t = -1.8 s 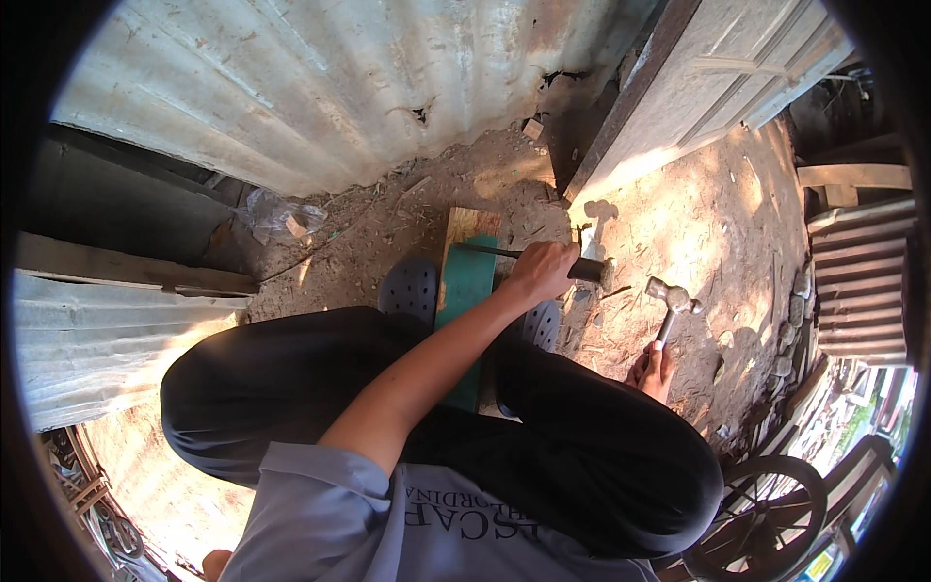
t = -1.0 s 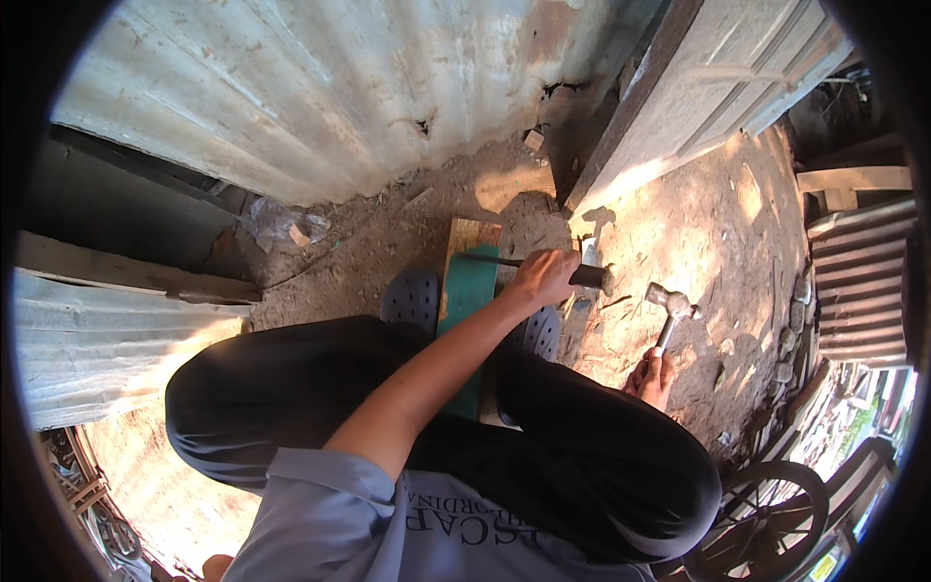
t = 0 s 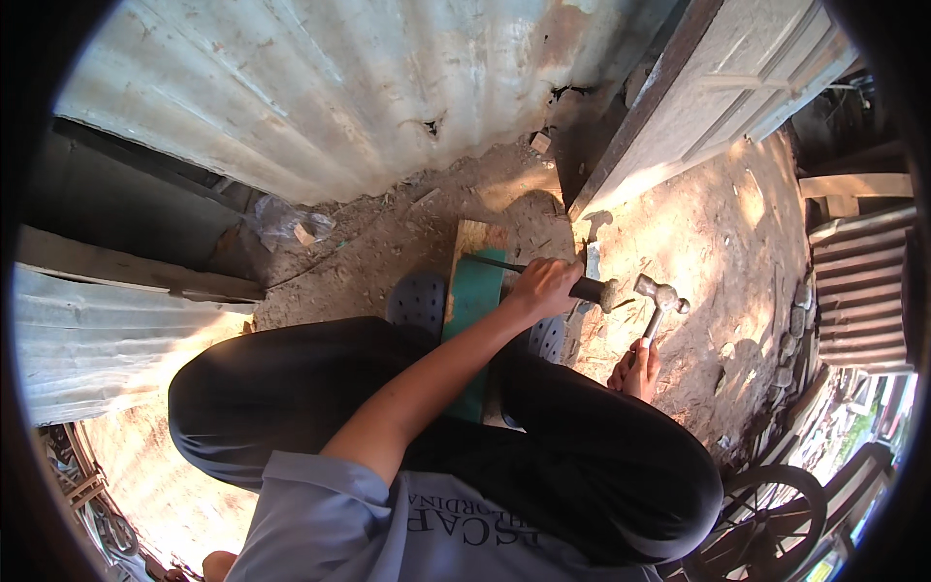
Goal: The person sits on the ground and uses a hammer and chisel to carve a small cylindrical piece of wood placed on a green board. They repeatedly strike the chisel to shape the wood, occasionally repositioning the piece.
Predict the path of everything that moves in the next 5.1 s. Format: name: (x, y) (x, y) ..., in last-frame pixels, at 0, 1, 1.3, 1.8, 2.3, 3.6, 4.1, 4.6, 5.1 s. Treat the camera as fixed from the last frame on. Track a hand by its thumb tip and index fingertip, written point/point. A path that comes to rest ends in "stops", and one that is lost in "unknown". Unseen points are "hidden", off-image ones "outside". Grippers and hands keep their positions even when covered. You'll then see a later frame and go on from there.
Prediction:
ball-peen hammer: (658, 311) (657, 316) (658, 317) (645, 318) (659, 326) (652, 332) (660, 337) (687, 342) (636, 331)
wooden-handled chisel: (582, 288) (580, 286) (579, 292) (580, 290) (581, 290) (572, 292) (571, 313) (572, 307) (561, 301)
left hand: (571, 295)/(568, 278) (574, 292)/(570, 276) (573, 296)/(569, 280) (577, 298)/(572, 282) (577, 296)/(571, 281) (562, 302)/(557, 289) (558, 321)/(561, 308) (559, 317)/(557, 302) (552, 311)/(552, 293)
right hand: (648, 341)/(634, 351) (647, 349)/(636, 358) (647, 348)/(637, 361) (630, 349)/(623, 359) (646, 347)/(640, 355) (641, 360)/(629, 370) (650, 367)/(636, 372) (674, 366)/(658, 374) (629, 362)/(618, 373)

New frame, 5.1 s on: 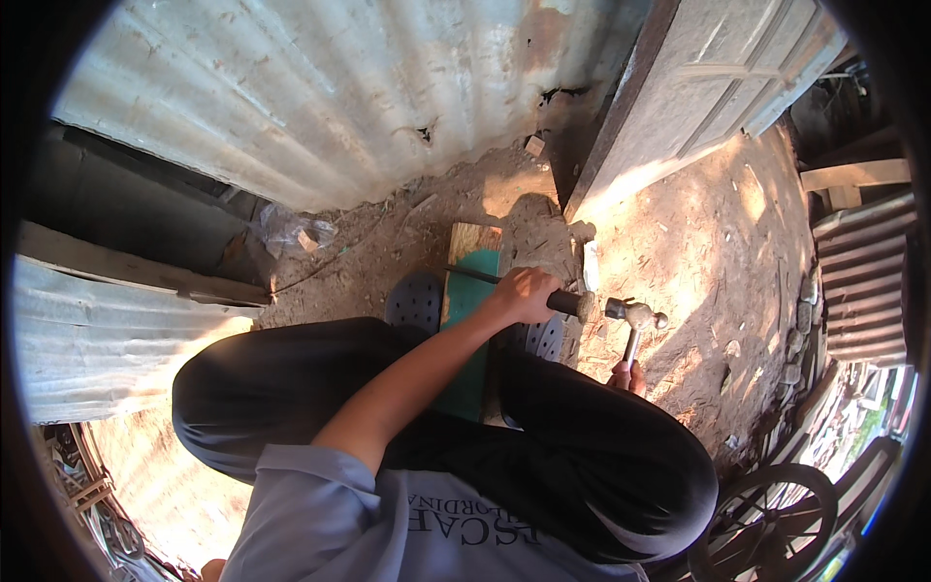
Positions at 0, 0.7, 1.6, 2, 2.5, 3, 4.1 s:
ball-peen hammer: (636, 329) (654, 333) (652, 339) (668, 333) (639, 327) (669, 331) (658, 325)
wooden-handled chisel: (559, 300) (567, 300) (569, 301) (572, 300) (573, 298) (572, 298) (577, 289)
left hand: (550, 310)/(550, 292) (556, 310)/(557, 296) (557, 308)/(560, 294) (561, 307)/(565, 293) (563, 304)/(569, 288) (563, 308)/(562, 294) (565, 294)/(565, 277)
right hand: (629, 360)/(618, 371) (640, 363)/(630, 372) (640, 365)/(630, 371) (654, 364)/(639, 373) (636, 357)/(632, 362) (647, 358)/(643, 354) (641, 346)/(627, 358)

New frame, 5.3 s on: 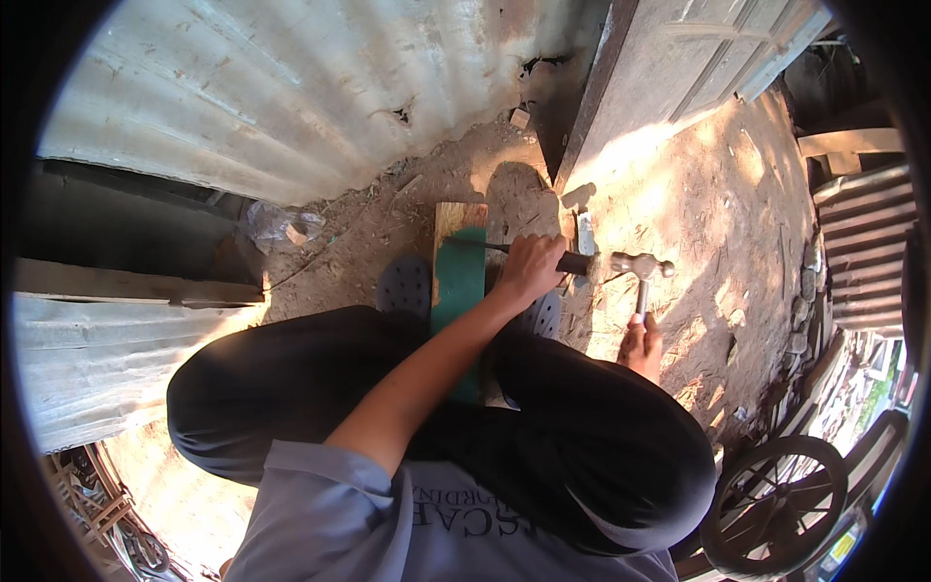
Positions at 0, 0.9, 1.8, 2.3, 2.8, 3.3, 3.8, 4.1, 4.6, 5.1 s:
ball-peen hammer: (643, 284) (654, 270) (676, 271) (691, 271) (711, 265) (658, 258) (630, 268) (664, 275) (683, 271) (684, 274)
wooden-handled chisel: (569, 262) (561, 244) (556, 269) (557, 263) (555, 254) (550, 242) (551, 250) (548, 259) stops
left hand: (558, 268)/(555, 254) (551, 246)/(547, 234) (546, 280)/(545, 267) (545, 275)/(543, 262) (548, 265)/(544, 252) (542, 256)/(541, 229) (544, 260)/(540, 246) (539, 274)/(542, 249) stops
right hand: (641, 315)/(629, 330) (648, 296)/(636, 311) (667, 297)/(655, 313) (678, 300)/(664, 313) (696, 300)/(679, 309) (645, 290)/(640, 305) (633, 298)/(625, 311) (653, 306)/(643, 324) (672, 302)/(657, 320) (671, 305)/(658, 322)

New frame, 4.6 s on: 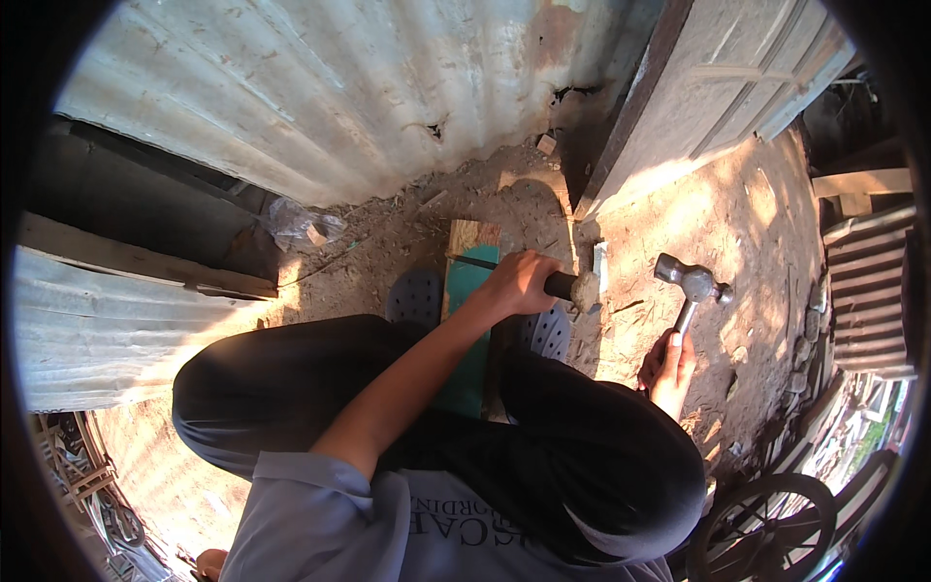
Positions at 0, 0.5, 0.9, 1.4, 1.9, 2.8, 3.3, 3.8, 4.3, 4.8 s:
ball-peen hammer: (689, 304) (691, 307) (695, 309) (713, 313) (658, 331) (663, 345) (640, 332) (717, 302) (569, 180) (534, 206)
wooden-handled chisel: (557, 284) (558, 288) (557, 291) (558, 289) (566, 295) (559, 313) (559, 295) (576, 247) (489, 200) (475, 220)
left hand: (550, 297)/(554, 276) (554, 301)/(557, 280) (551, 303)/(557, 282) (551, 304)/(558, 279) (555, 307)/(557, 287) (543, 321)/(546, 309) (549, 305)/(548, 289) (569, 259)/(573, 228) (513, 236)/(507, 223) (510, 247)/(505, 217)
right hand: (677, 333)/(662, 350) (676, 336)/(663, 352) (679, 337)/(665, 354) (700, 338)/(681, 353) (638, 358)/(624, 370) (643, 363)/(627, 365) (630, 354)/(616, 375) (702, 330)/(689, 341) (603, 228)/(619, 222) (563, 255)/(582, 237)

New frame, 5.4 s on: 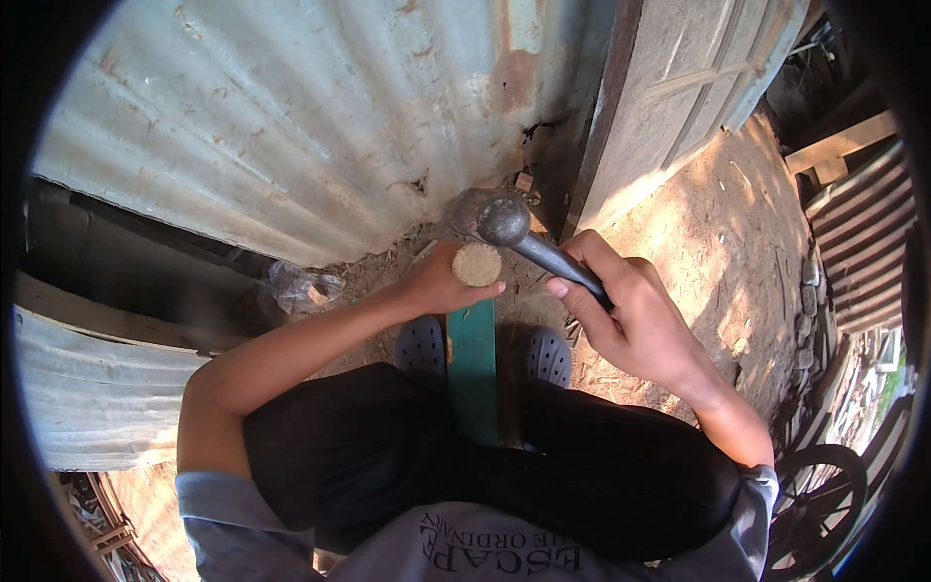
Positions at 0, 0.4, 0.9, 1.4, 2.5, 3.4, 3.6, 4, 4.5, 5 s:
ball-peen hammer: (537, 249) (538, 255) (551, 244) (546, 249) (536, 255) (536, 259) (588, 240) (564, 256) (579, 233) (629, 215)
wooden-handled chisel: (476, 265) (481, 269) (483, 269) (482, 269) (483, 271) (484, 274) (483, 278) (498, 284) (487, 269) (490, 270)
left hand: (503, 288)/(494, 272) (504, 290)/(499, 266) (501, 286)/(494, 274) (501, 286)/(494, 271) (509, 294)/(494, 242) (513, 298)/(499, 249) (498, 300)/(491, 266) (503, 307)/(501, 280) (504, 299)/(495, 261) (509, 298)/(493, 259)
right hand: (560, 292)/(562, 268) (562, 296)/(566, 274) (566, 281)/(579, 275) (564, 288)/(581, 282) (558, 293)/(573, 284) (558, 297)/(569, 286) (586, 284)/(591, 268) (583, 293)/(595, 291) (583, 280)/(589, 270) (595, 270)/(597, 261)

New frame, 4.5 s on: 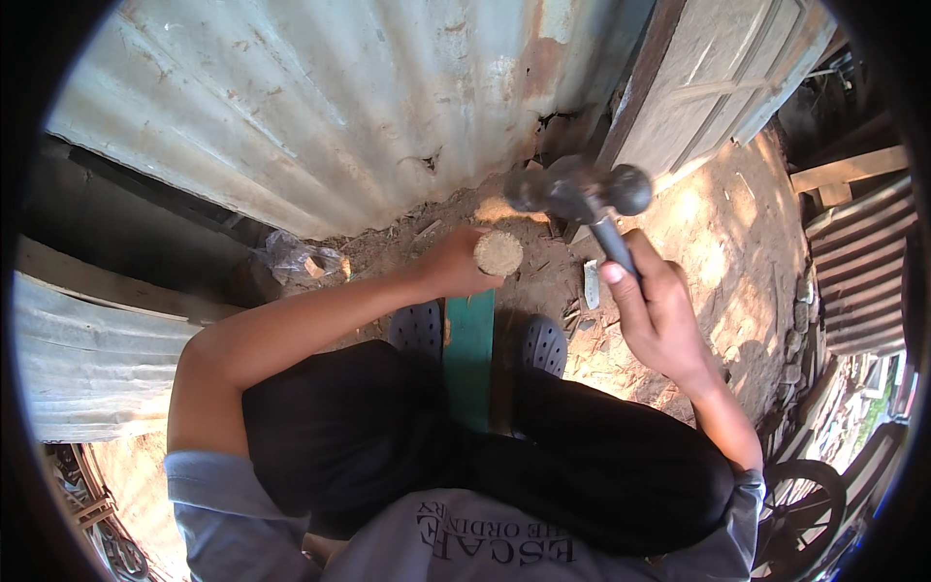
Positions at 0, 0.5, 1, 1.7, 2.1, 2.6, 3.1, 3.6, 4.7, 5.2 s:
ball-peen hammer: (601, 224) (653, 211) (638, 236) (550, 245) (572, 231) (560, 238) (578, 239) (534, 252) stops
wooden-handled chisel: (498, 253) (501, 254) (499, 248) (490, 254) (490, 248) (483, 250) (483, 248) (484, 263) stops
left hand: (513, 285)/(506, 246) (519, 284)/(504, 244) (503, 272)/(503, 250) (502, 276)/(505, 250) (500, 274)/(498, 257) (494, 273)/(495, 254) (495, 276)/(494, 257) (497, 277)/(497, 250) (495, 282)/(493, 257) (491, 282)/(494, 259)
right hand: (602, 270)/(607, 262) (617, 262)/(616, 254) (600, 269)/(599, 255) (568, 279)/(582, 280) (581, 270)/(593, 274) (575, 274)/(590, 283) (564, 273)/(573, 265) (557, 283)/(569, 279) stops

